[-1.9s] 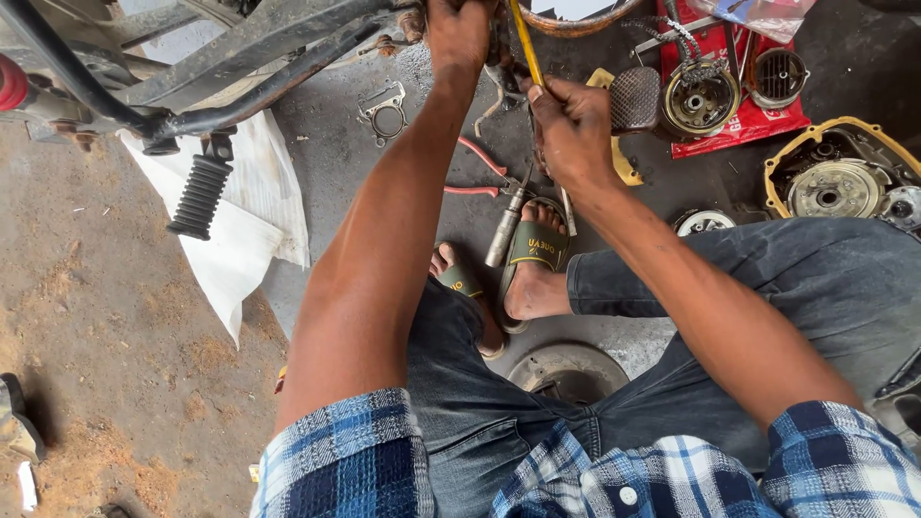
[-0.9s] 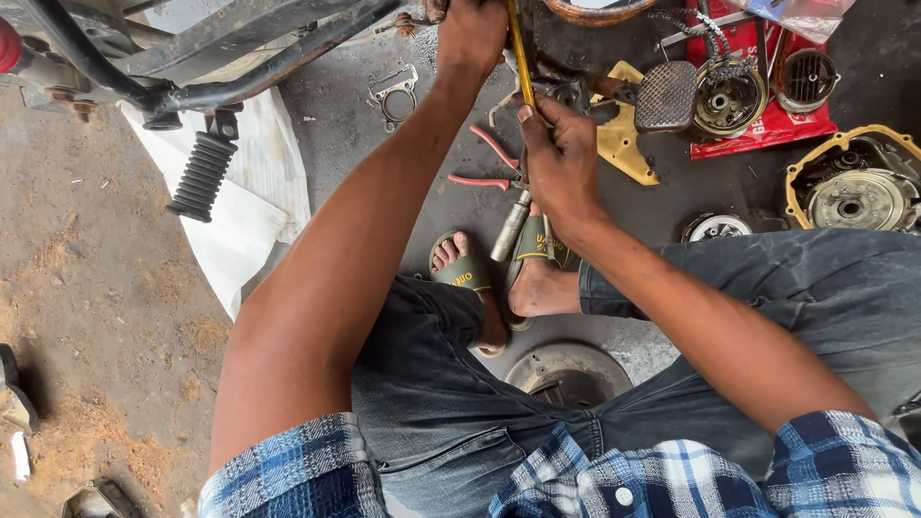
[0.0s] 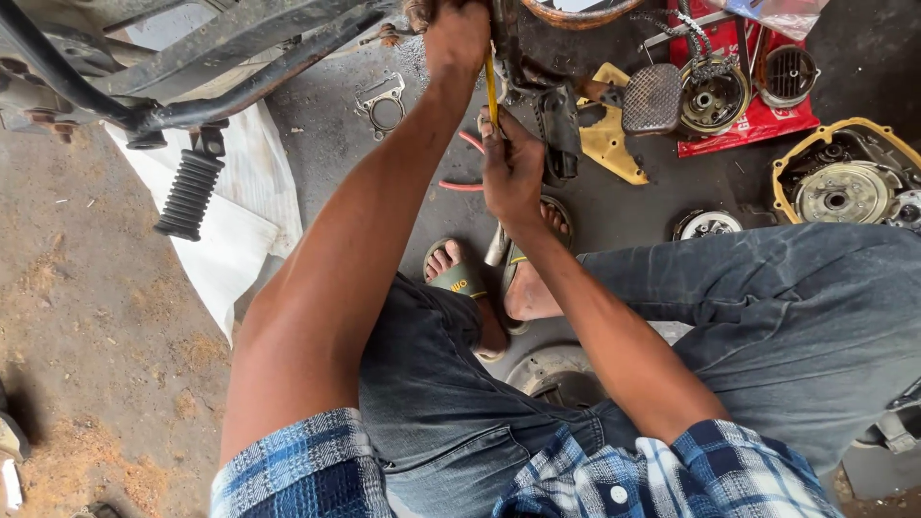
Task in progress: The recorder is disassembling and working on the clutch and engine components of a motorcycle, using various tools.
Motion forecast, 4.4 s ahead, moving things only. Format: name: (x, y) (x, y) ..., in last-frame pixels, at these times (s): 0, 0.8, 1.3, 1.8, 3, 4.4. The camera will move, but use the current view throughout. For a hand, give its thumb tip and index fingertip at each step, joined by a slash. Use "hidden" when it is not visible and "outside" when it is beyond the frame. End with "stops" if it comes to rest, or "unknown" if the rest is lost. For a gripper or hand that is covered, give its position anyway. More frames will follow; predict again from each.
long yellow screwdriver: (492, 104) (487, 112) (489, 102) (483, 101) (543, 58) (523, 79)
left hand: outside/(467, 4) (479, 19)/(476, 26) outside/(461, 10) outside outside (481, 17)/outside
right hand: (488, 124)/(478, 107) (480, 131)/(471, 114) (486, 113)/(466, 111) (478, 108)/(458, 101) (547, 59)/(509, 37) (516, 94)/(507, 67)

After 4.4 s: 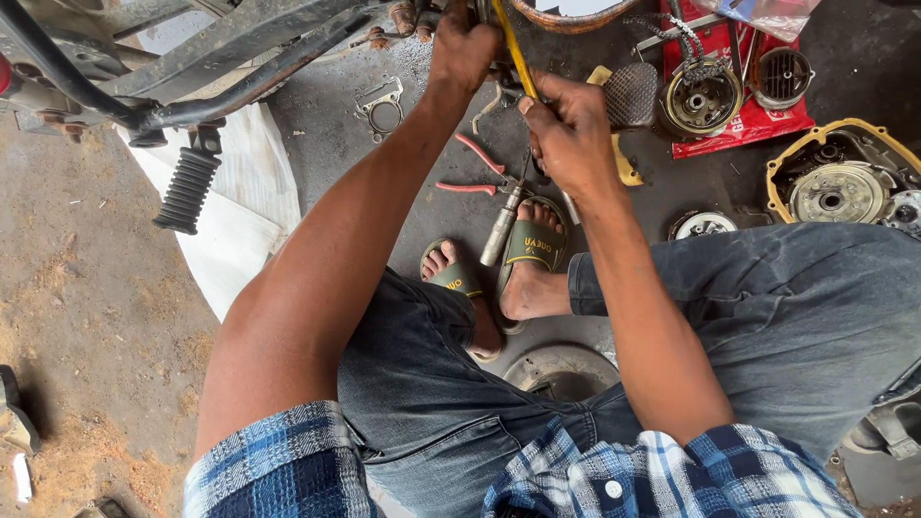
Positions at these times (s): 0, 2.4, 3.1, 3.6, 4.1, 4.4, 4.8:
long yellow screwdriver: (530, 89) (484, 216) stops
engine cover with yellow gasket: (843, 176) (843, 176) (845, 237) (832, 262) (839, 291) (859, 284) (859, 284)
round metal clutch basket: (836, 196) (836, 196) (836, 196) (836, 196) (836, 196) (836, 196) (749, 282)
left hand: (489, 32)/(495, 7) (659, 49)/outside (684, 234)/(698, 221) (642, 224)/(648, 213) (629, 234)/(638, 228) (632, 247)/(642, 239) (634, 244)/(641, 229)

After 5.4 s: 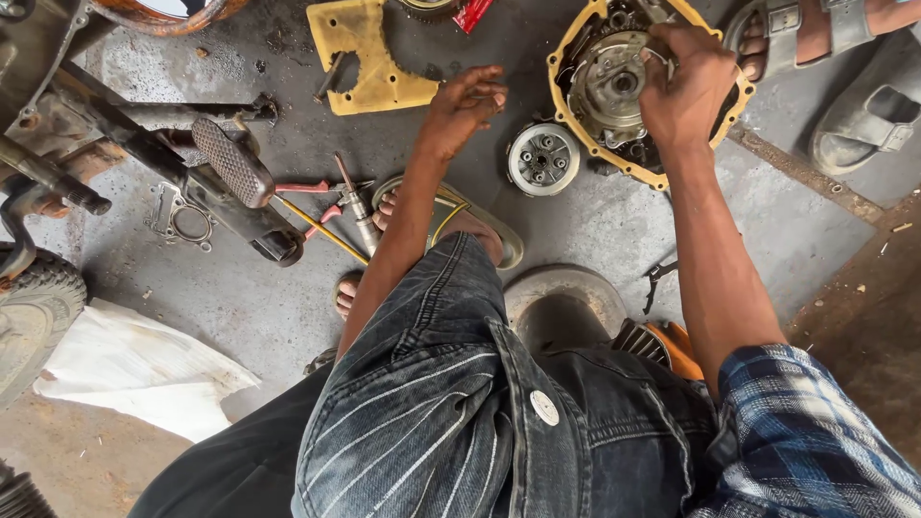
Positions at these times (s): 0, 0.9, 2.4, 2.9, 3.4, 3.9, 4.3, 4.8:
round metal clutch basket: (620, 81) (491, 123) (476, 113) stops
square clutch lifter plate with bearing: hidden (639, 121) (592, 93) (472, 118) (467, 103) stops
round silver flanged rotor: (690, 72) (690, 72) (690, 72) (690, 72) (658, 56) (629, 47) (566, 62) (479, 110)
left hand: (502, 97)/(498, 69) (470, 116)/(460, 95) (523, 102)/(524, 73) (470, 128)/(467, 92) (457, 119)/(455, 86) (468, 99)/(467, 75) (483, 99)/(481, 78) (473, 115)/(470, 103)
right hand: (655, 61)/(655, 32) (533, 148)/(542, 113) (607, 86)/(612, 84) (623, 88)/(629, 64) (660, 73)/(669, 42) (665, 44)/(647, 44) (601, 63)/(589, 66) (521, 123)/(513, 119)

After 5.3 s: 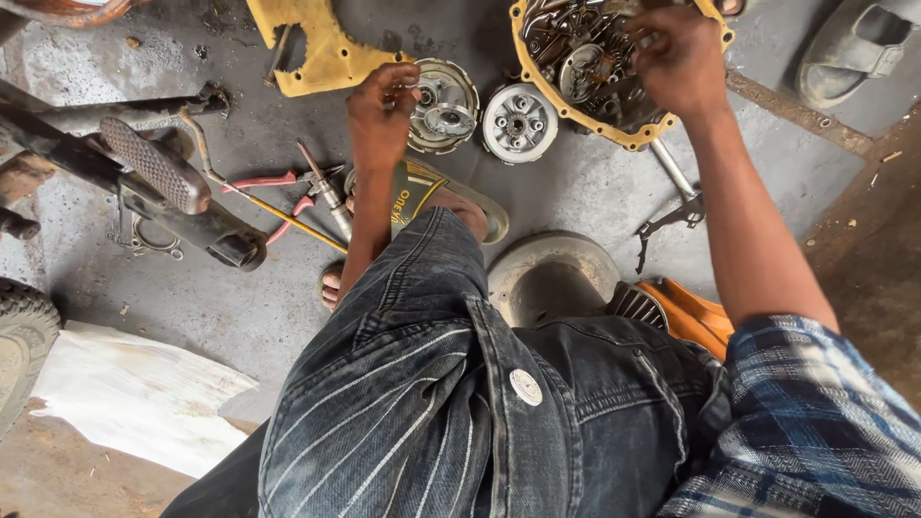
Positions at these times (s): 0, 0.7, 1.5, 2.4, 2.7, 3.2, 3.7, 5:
engine cover with yellow gasket: (616, 58) (616, 58) (616, 58) (616, 58) (616, 58) (616, 58) (616, 58) (634, 39)
round metal clutch basket: (437, 105) (437, 105) (437, 105) (437, 105) (437, 105) (437, 105) (437, 105) (456, 93)
thin round silver cover plate: (583, 72) (583, 72) (583, 72) (583, 72) (597, 80) (600, 74) (438, 97) (433, 109)
flat dark metal strip: hidden hidden (528, 87) (440, 101) hidden hidden hidden hidden
left hand: (417, 93)/(416, 68) (417, 90)/(415, 68) (472, 103)/(474, 89) (449, 106)/(441, 86) (436, 97)/(429, 79) (410, 90)/(402, 71) (415, 82)/(417, 72) (408, 95)/(415, 56)
right hand: (641, 53)/(628, 25) (599, 82)/(599, 54) (561, 64)/(559, 65) (638, 71)/(626, 42) (604, 94)/(613, 54) (621, 68)/(623, 51) (458, 97)/(462, 80) (575, 141)/(586, 109)

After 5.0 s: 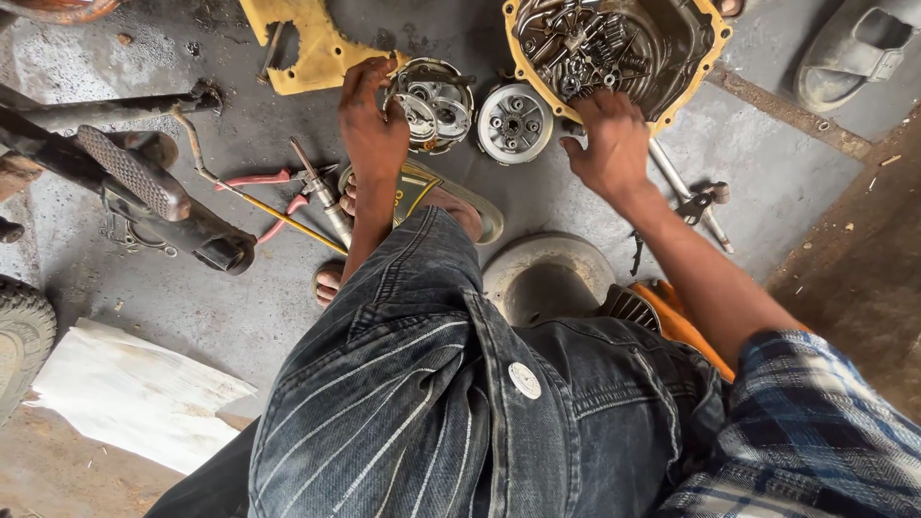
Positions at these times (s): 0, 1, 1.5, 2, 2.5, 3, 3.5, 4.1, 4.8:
engine cover with yellow gasket: (616, 46) (622, 63) stops
left hand: (390, 104)/(395, 65) (451, 98)/(460, 73) (450, 99)/(457, 74) (450, 101)/(455, 76) (448, 100)/(455, 76) (449, 99)/(457, 77) (447, 98)/(455, 74) (457, 90)/(458, 59) (468, 61)/(496, 65)
right hand: (561, 149)/(571, 116) (586, 80)/(587, 68) (594, 67)/(598, 59) (637, 53)/(636, 30) (630, 67)/(621, 61) (648, 66)/(632, 45) (630, 85)/(608, 61) (637, 30)/(634, 25) (525, 71)/(502, 43)

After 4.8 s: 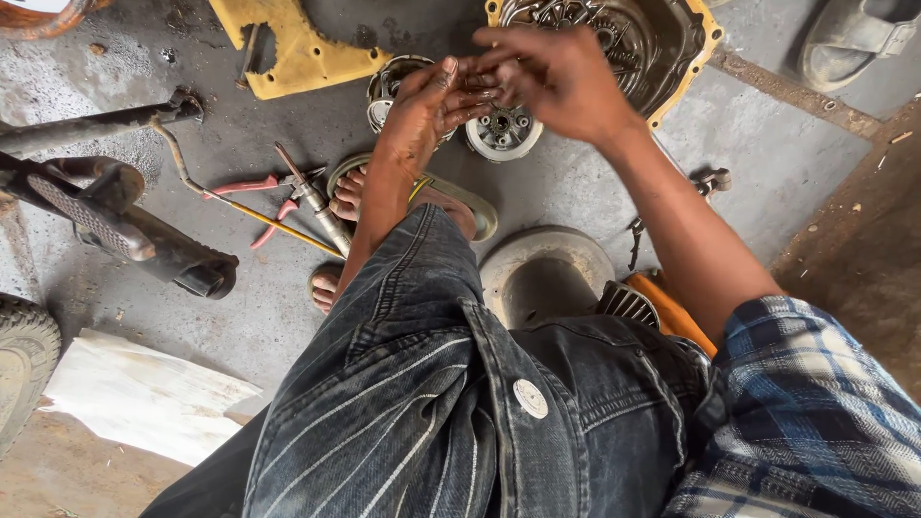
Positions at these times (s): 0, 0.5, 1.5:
left hand: (450, 60)/(479, 64) (453, 80)/(474, 79) (459, 98)/(475, 93)
right hand: (505, 68)/(480, 40) (594, 104)/(554, 84) (587, 87)/(578, 80)

